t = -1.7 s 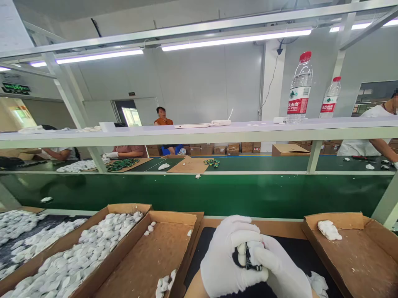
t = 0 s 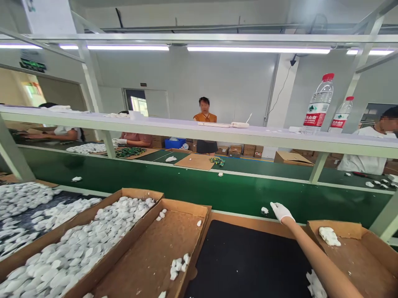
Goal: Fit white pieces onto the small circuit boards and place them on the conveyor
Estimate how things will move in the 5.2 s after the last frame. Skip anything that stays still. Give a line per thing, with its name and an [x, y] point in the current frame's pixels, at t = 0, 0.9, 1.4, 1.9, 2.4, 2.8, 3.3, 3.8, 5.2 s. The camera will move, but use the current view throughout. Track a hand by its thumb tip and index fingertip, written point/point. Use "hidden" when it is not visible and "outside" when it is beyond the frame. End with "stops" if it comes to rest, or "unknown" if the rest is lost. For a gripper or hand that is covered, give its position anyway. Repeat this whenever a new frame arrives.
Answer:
bunch of white plastic pieces: [315, 284] [315, 289] outside outside [268, 250] [261, 253] stops
right hand: [269, 209]/[270, 208] [310, 288]/[317, 290] [313, 289]/[325, 297] [308, 281]/outside [272, 228]/[273, 241] [272, 240]/[268, 243] [269, 240]/[263, 237] [274, 237]/[267, 239] [266, 250]/[263, 236]

